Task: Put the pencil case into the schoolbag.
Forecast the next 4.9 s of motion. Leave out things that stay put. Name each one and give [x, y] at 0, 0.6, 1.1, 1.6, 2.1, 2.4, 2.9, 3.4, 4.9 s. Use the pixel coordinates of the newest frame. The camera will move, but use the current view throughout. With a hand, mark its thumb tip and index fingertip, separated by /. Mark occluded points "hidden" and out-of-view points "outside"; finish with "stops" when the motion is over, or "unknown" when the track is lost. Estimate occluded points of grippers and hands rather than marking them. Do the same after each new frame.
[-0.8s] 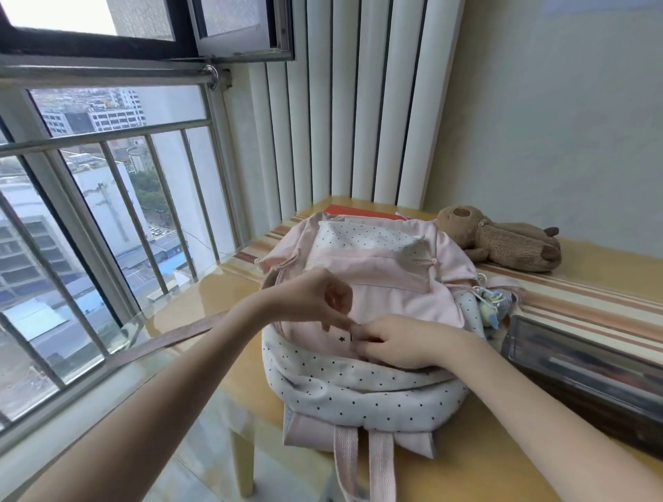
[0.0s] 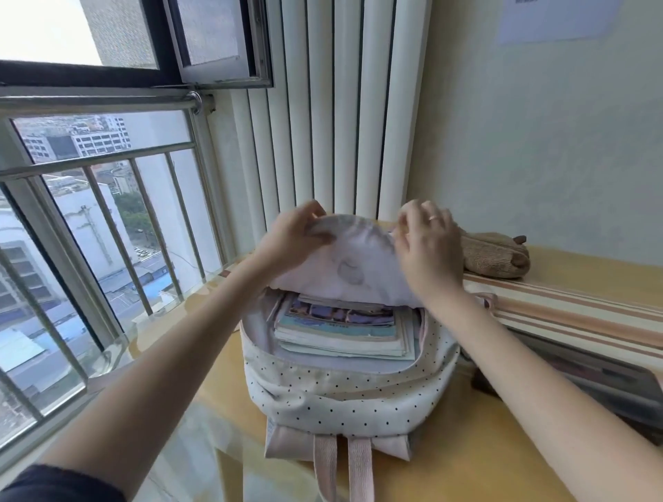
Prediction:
pink and white polka-dot backpack: [350, 340] [347, 345] [355, 343] [373, 353] [371, 357] [365, 357] [378, 350] [379, 345] [370, 361]
dark translucent plastic pencil case: [575, 383] [575, 383] [575, 383] [580, 396] [578, 391] [567, 378] [400, 325] [377, 278] hidden
left hand: [332, 234]/[324, 225] [364, 288]/[359, 255] [381, 226]/[370, 229] [399, 205]/[372, 215] [396, 245]/[371, 249] [350, 308]/[367, 260] [331, 205]/[339, 207] [323, 208]/[326, 203] [273, 293]/[278, 280]
right hand: [399, 219]/[408, 224] [375, 275]/[387, 266] [467, 359]/[471, 300] [518, 411]/[494, 306] [506, 365]/[573, 313] [514, 361]/[552, 303] [368, 310]/[385, 270] [338, 276]/[353, 245] [328, 370]/[350, 385]

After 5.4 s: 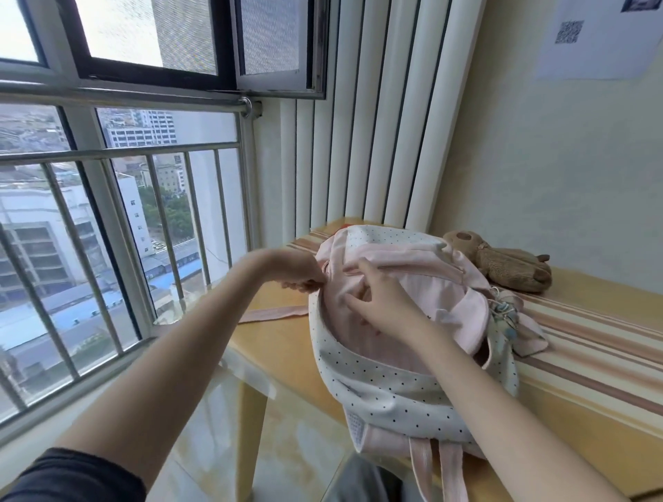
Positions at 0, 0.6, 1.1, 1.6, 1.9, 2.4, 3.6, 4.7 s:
left hand: [323, 280]/[310, 292] [328, 296]/[338, 284] [317, 271]/[318, 274] [441, 294]/[435, 313] [416, 298]/[386, 290] [536, 334]/[490, 322] [484, 345]/[473, 330] [431, 270]/[410, 247]
right hand: [344, 293]/[340, 273] [325, 277]/[327, 295] [483, 288]/[499, 309] [473, 264]/[491, 304] [529, 298]/[540, 331] [506, 310]/[529, 316] [493, 293]/[491, 293] [445, 266]/[433, 270]

